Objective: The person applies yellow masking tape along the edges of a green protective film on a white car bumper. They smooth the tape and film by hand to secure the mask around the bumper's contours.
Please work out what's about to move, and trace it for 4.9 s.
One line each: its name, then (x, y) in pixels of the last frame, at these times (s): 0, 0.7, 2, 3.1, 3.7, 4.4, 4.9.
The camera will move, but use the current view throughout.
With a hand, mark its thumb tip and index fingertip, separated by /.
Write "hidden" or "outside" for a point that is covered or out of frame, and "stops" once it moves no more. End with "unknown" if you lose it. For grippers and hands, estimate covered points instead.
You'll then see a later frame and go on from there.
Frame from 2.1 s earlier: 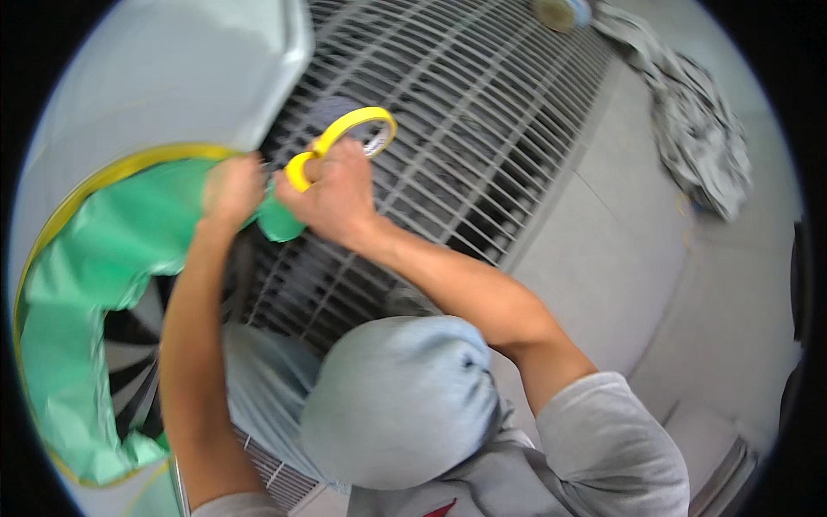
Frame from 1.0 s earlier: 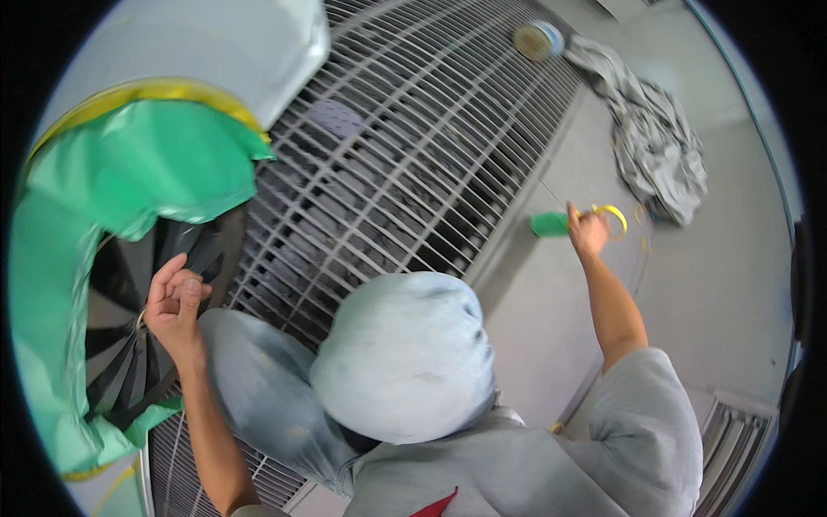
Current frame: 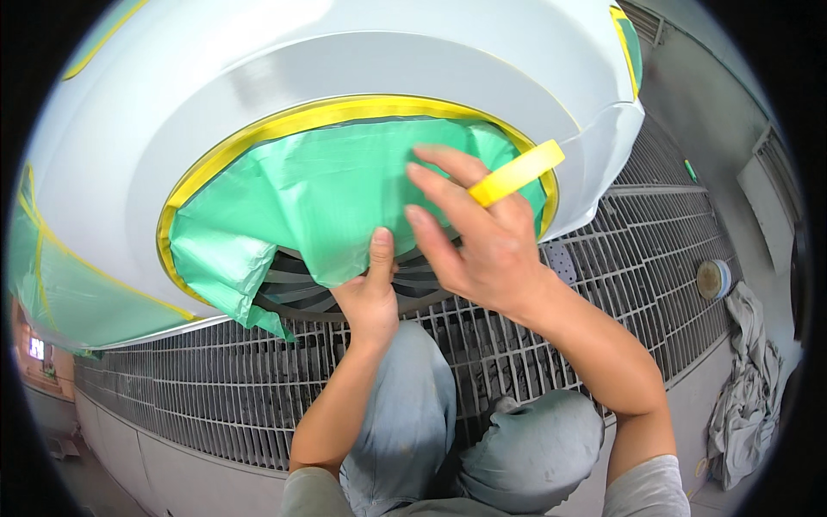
yellow masking tape roll: (517, 173) (485, 139) (503, 233) (486, 327) (501, 323) (540, 316) (562, 311)
green plastic wheel masking sheet: (342, 194) (335, 199) (340, 199) (373, 272) (379, 262) (403, 237) (368, 247)
left hand: (382, 230)/(370, 223) (400, 227)/(394, 222) (316, 296)/(334, 269) (280, 345)/(285, 345) (272, 338)/(275, 338) (279, 306)/(286, 302) (287, 283)/(294, 277)
right hand: (424, 213)/(418, 173) (403, 174)/(404, 150) (460, 263)/(441, 252) (475, 351)/(467, 342) (491, 301)/(494, 299) (492, 253)/(502, 255) (535, 323)/(542, 318)

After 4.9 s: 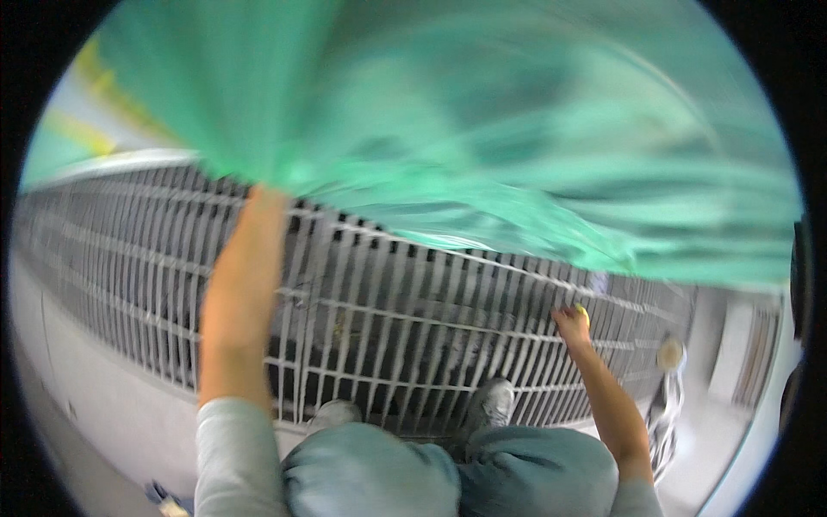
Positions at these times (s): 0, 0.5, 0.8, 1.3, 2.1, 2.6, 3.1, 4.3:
yellow masking tape roll: (581, 314) (359, 266) (295, 243) (334, 261) (413, 232) (423, 247) (339, 259) (459, 277)
green plastic wheel masking sheet: (478, 142) (517, 106) stops
left hand: (286, 124)/(299, 119) (292, 196)/(300, 194) (281, 246)/(292, 225) (295, 121)/(296, 117) (302, 173)/(285, 161) (353, 205)/(310, 183) (291, 139)/(295, 140) (399, 222)/(400, 203)
right hand: (553, 311)/(556, 307) (358, 298)/(367, 242) (285, 271)/(297, 219) (333, 322)/(303, 275) (401, 215)/(404, 228) (412, 233)/(410, 213) (345, 289)/(324, 244) (456, 242)/(455, 246)

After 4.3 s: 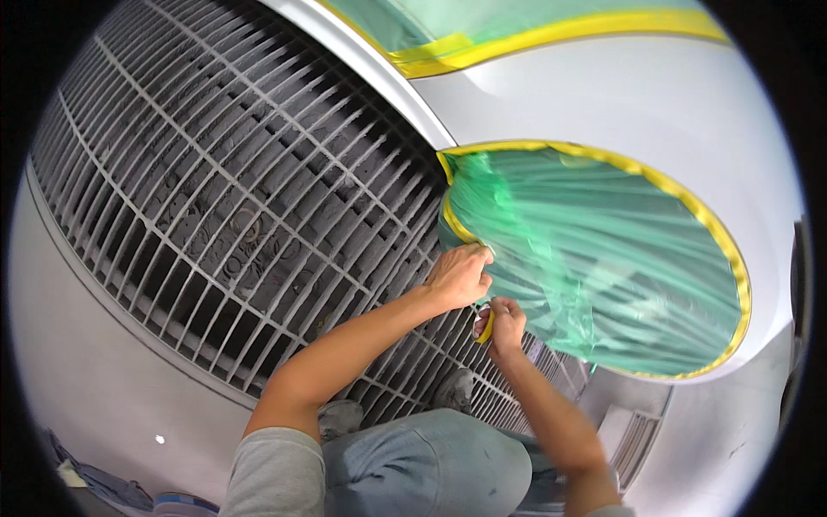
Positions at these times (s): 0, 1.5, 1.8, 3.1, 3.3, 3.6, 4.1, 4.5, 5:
yellow masking tape roll: (485, 324) (519, 383) (535, 372) (524, 350) (531, 344) (536, 347) (515, 331) (486, 340) (532, 345)
right hand: (493, 301)/(489, 302) (528, 379)/(525, 376) (543, 368)/(540, 365) (539, 248)/(536, 244) (545, 274)/(543, 270) (537, 338)/(527, 327) (527, 321)/(525, 318) (495, 327)/(494, 328) (537, 331)/(533, 325)

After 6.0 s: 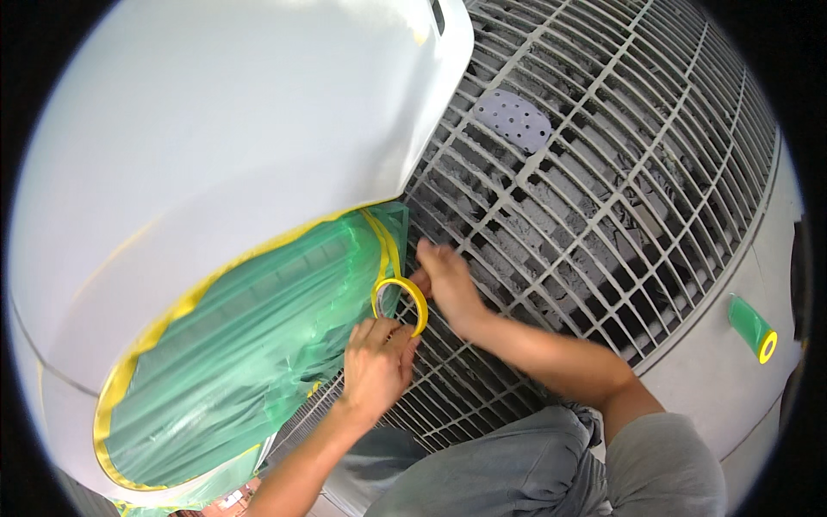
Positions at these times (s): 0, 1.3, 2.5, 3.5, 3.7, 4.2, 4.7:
yellow masking tape roll: (399, 306) (391, 369) (339, 343) (362, 302) (397, 333) (725, 325) (774, 357)
left hand: (413, 343)/(411, 336) (323, 398)/(313, 397) (273, 399)/(278, 395) (328, 324)/(326, 317) (329, 326)/(319, 315) (384, 372)/(376, 357) (467, 357)/(451, 357)
right hand: (417, 236)/(415, 258) (388, 374)/(386, 361) (337, 352)/(334, 331) (329, 284)/(345, 292) (368, 309)/(375, 315) (663, 304)/(705, 267) (752, 319)/(769, 321)

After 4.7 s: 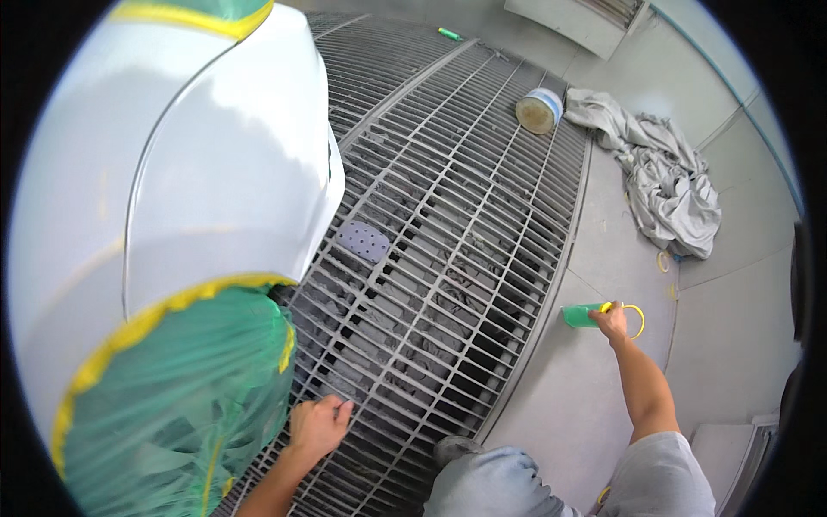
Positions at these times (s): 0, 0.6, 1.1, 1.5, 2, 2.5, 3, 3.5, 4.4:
yellow masking tape roll: (627, 322) (630, 292) (576, 76) outside outside outside (319, 25) (295, 40) outside
green masking film roll with yellow edge: (585, 315) (570, 312) (541, 105) (459, 2) outside outside (337, 13) (319, 36) (353, 5)
left hand: (350, 405)/(338, 410) (541, 381)/(520, 289) (584, 111)/(519, 123) (492, 8)/(450, 48) outside outside (328, 24)/(329, 28) (302, 55)/(303, 60) (317, 211)/(317, 217)
right hand: (588, 313)/(608, 306) (566, 333)/(570, 291) (562, 87)/(546, 94) outside outside outside (340, 13)/(335, 28) (319, 49)/(312, 55) (324, 15)/(312, 8)

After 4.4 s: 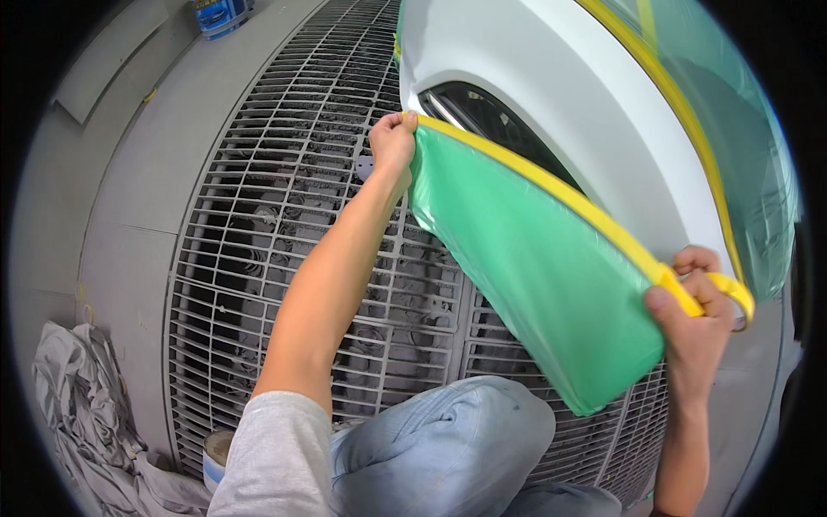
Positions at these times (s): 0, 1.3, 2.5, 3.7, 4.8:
yellow masking tape roll: (726, 301) hidden (788, 217) (716, 347) (675, 361)
green masking film roll with yellow edge: (627, 346) (715, 225) (680, 295) (628, 345) (607, 364)
left hand: (416, 112)/(416, 119) (436, 100)/(433, 109) (474, 89)/(444, 94) (479, 88)/(442, 86) unknown
right hand: (640, 293)/(670, 305) (694, 110)/(740, 151) (681, 200)/(726, 240) (649, 307)/(670, 337) (634, 322)/(639, 355)

